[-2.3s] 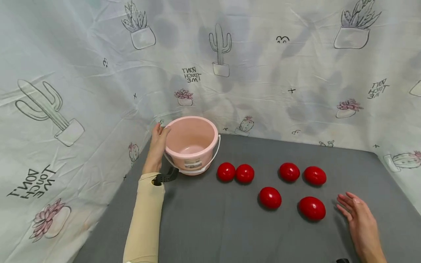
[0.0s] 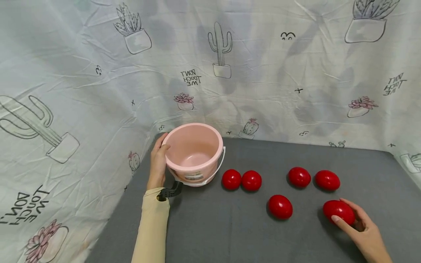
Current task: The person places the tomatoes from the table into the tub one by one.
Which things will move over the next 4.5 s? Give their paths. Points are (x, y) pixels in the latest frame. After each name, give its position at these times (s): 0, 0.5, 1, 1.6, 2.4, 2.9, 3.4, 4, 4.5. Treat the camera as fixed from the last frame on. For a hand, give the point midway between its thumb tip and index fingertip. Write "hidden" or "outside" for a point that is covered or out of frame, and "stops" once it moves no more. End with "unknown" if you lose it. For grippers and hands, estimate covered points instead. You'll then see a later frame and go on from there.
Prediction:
red tomato: (338, 213) hidden hidden (314, 112) (251, 97) (221, 107) (213, 115) (201, 113) (196, 117)

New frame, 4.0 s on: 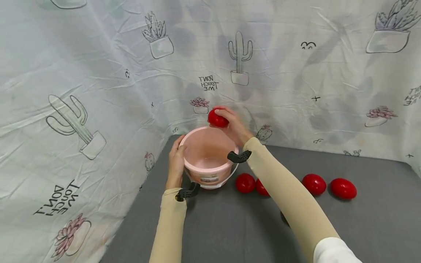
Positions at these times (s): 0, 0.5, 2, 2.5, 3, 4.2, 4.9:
red tomato: (219, 117) (214, 121) (208, 139) (209, 159) stops
right hand: (213, 109) (205, 112) (196, 139) (195, 137) (205, 118) (307, 148) (312, 192)

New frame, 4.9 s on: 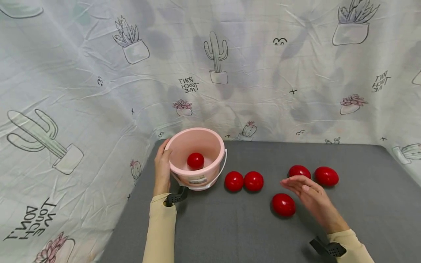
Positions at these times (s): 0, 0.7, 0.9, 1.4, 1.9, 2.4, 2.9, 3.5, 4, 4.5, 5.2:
red tomato: (284, 205) (284, 205) (284, 205) (283, 202) (282, 202) (282, 201) (283, 200) (284, 194) (269, 165) (250, 137) (218, 116)
right hand: (295, 184) (284, 191) (281, 192) (276, 192) (270, 200) (270, 200) (272, 198) (274, 187) (261, 158) (242, 128) (209, 107)

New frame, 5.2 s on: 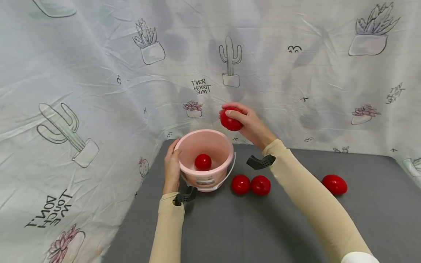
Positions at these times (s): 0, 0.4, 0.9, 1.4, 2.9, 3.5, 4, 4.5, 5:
red tomato: (232, 118) (212, 114) (207, 120) (202, 131) hidden hidden hidden hidden hidden
right hand: (222, 109) (203, 104) (198, 111) (192, 126) (186, 138) (188, 134) (193, 126) (254, 121) (281, 154)

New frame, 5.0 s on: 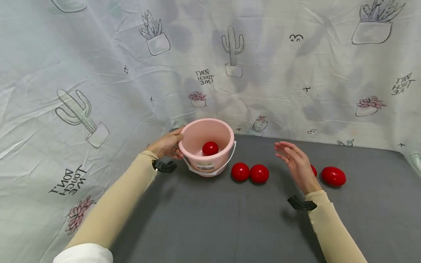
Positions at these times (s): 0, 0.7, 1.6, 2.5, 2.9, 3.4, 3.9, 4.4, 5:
red tomato: (259, 174) (259, 174) (262, 172) (265, 169) (272, 165) (271, 146) (261, 119) (231, 107) (210, 112)
right hand: (281, 146) (260, 162) (253, 170) (259, 164) (268, 158) (269, 137) (257, 111) (225, 97) (203, 104)

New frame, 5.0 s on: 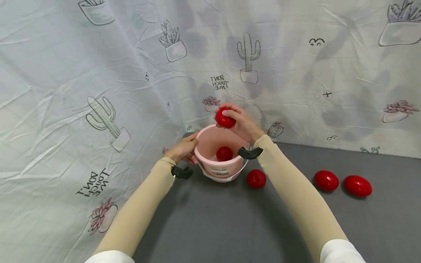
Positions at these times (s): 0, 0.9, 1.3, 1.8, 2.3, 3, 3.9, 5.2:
red tomato: (226, 117) (218, 131) (218, 137) (218, 143) (214, 160) stops
right hand: (219, 109) (208, 128) (207, 137) (205, 141) (205, 136) (215, 114) (270, 139) (247, 173)

